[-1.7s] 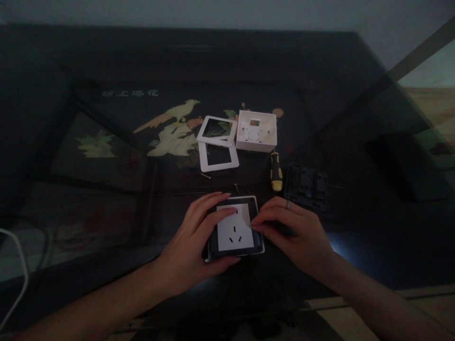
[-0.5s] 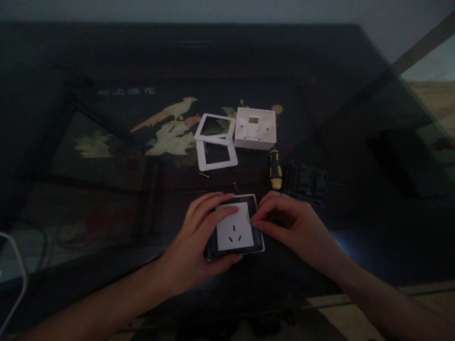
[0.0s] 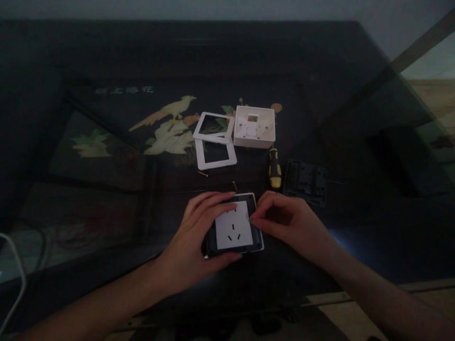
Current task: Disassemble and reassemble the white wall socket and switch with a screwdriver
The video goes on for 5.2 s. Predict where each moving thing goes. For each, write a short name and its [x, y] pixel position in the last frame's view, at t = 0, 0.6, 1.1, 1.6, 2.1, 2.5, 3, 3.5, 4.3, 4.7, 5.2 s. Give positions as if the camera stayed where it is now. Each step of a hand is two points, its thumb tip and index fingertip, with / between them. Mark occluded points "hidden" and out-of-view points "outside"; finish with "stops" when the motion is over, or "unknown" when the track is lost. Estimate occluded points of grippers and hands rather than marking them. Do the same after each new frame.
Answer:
yellow and black screwdriver: [274, 167] [274, 167] [274, 167] [274, 167] [276, 158] [288, 181] [267, 196] [357, 212] [350, 224] [347, 225] [357, 252]
left hand: [234, 248]/[237, 208] [234, 249]/[236, 209] [235, 249]/[236, 209] [231, 247]/[236, 210] [225, 245]/[235, 210] [228, 245]/[234, 211] [231, 245]/[236, 212] [233, 253]/[235, 211] [233, 250]/[228, 199] [233, 248]/[230, 202] [233, 249]/[231, 205]
right hand: [251, 222]/[255, 222] [255, 218]/[255, 209] [250, 219]/[253, 210] [279, 182]/[275, 172] [273, 171]/[270, 168] [285, 196]/[294, 187] [259, 218]/[258, 210] [387, 212]/[336, 204] [377, 207]/[343, 215] [365, 211]/[334, 216] [370, 242]/[335, 238]

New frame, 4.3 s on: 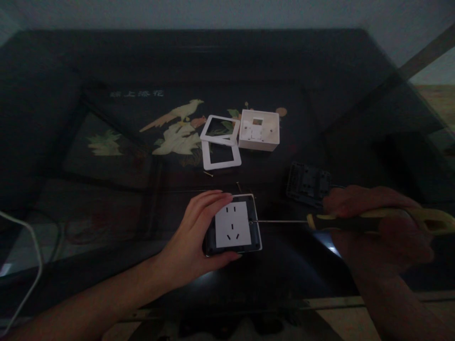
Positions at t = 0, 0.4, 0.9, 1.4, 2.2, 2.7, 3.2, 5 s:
yellow and black screwdriver: [348, 223] [345, 223] [353, 246] [352, 255] hidden hidden hidden hidden
right hand: [376, 207]/[343, 215] [364, 211]/[334, 215] [366, 239]/[333, 235] [318, 232]/[316, 246] [249, 259]/[254, 244] [254, 259]/[275, 248] [275, 230]/[254, 213] unknown

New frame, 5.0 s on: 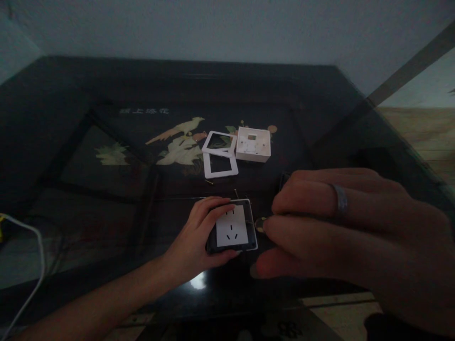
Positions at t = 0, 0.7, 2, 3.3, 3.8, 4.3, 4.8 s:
yellow and black screwdriver: [264, 224] [263, 224] [270, 225] [276, 207] [280, 213] [281, 215] [281, 217]
right hand: [262, 217]/[265, 242] [283, 215]/[270, 251] [269, 218]/[277, 232] [277, 231]/[260, 192] [271, 232]/[263, 198] [264, 233]/[269, 207] [269, 231]/[284, 225]

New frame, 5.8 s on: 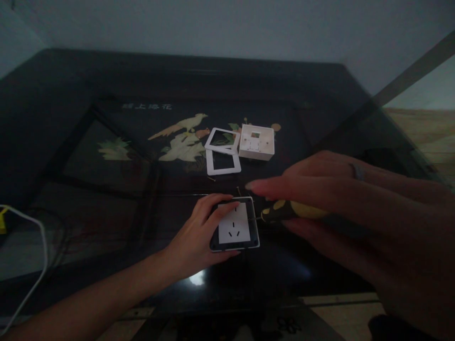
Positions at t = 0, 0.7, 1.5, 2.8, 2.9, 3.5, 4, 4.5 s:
yellow and black screwdriver: [286, 210] [278, 215] hidden [278, 198] [282, 199] [280, 209] [281, 212] [286, 215]
right hand: [295, 201]/[248, 195] [286, 224]/[273, 209] unknown

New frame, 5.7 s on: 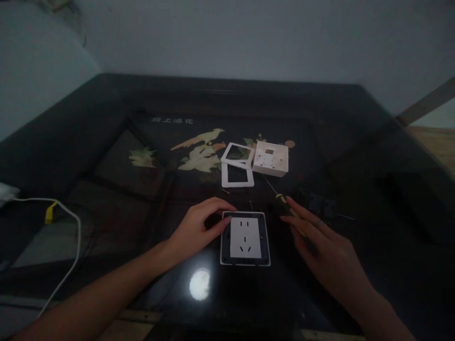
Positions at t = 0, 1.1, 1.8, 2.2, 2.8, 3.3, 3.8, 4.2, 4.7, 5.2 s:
yellow and black screwdriver: [290, 210] [278, 209] [276, 206] stops
small metal screw: [225, 190] [226, 191] [228, 206] [233, 228] [233, 233] [234, 233] [236, 233] [235, 235] [234, 233] [232, 232]
left hand: [229, 216]/[236, 212] [222, 192]/[226, 187] [225, 206]/[232, 201] [229, 231]/[233, 230] [232, 237]/[234, 238] [231, 238]/[237, 241] [233, 239]/[237, 241] [232, 239]/[236, 242] [232, 238]/[236, 235] [229, 233]/[231, 231]
right hand: [298, 228]/[280, 218] [285, 232]/[274, 214] [258, 261]/[256, 228] [254, 261]/[247, 230] [258, 258]/[250, 227] [257, 259]/[250, 228] stops

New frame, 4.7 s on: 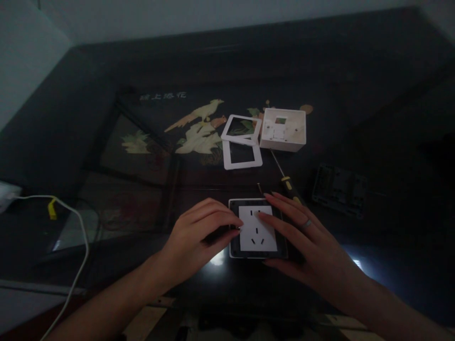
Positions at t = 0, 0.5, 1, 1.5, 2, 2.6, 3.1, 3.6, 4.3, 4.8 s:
yellow and black screwdriver: [289, 187] [289, 187] [289, 187] [289, 187] [289, 187] [289, 187] [289, 187] [289, 187] [289, 187] [294, 204]
left hand: [239, 228]/[242, 225] [235, 223]/[237, 221] [233, 225]/[236, 229] [235, 225]/[236, 230] [233, 227]/[237, 227] [236, 225]/[238, 226] [233, 224]/[236, 231] [232, 222]/[238, 220] [232, 220]/[235, 219] [294, 217]/[307, 200]
right hand: [267, 247]/[259, 215] [267, 250]/[260, 217] [268, 249]/[259, 216] [268, 249]/[259, 217] [268, 248]/[259, 214] [269, 248]/[259, 214] [268, 247]/[259, 214] [269, 247]/[259, 214] [264, 257]/[261, 216] [359, 197]/[349, 181]

